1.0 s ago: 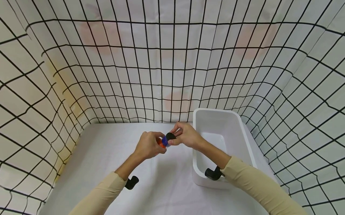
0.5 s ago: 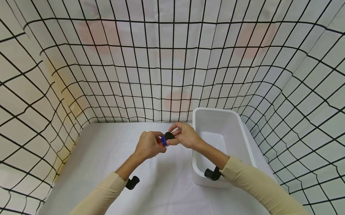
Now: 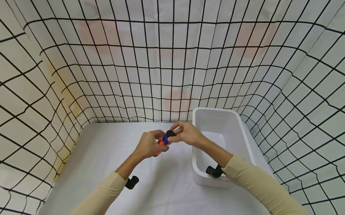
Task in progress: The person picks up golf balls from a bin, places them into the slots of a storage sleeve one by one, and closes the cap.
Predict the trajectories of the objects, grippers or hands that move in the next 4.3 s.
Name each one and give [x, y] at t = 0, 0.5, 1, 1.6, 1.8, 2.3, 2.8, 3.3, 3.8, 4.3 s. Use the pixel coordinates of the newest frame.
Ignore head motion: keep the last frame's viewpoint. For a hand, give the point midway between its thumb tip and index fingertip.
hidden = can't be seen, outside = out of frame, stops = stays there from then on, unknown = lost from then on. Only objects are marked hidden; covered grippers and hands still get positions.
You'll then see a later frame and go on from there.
left hand: [170, 143] [170, 145] [169, 144] [166, 145] [166, 145] [168, 145] [169, 144] [170, 145] [168, 143] [163, 139]
right hand: [171, 135] [171, 136] [171, 136] [168, 136] [167, 136] [169, 136] [168, 138] [168, 136] [171, 138] [179, 135]

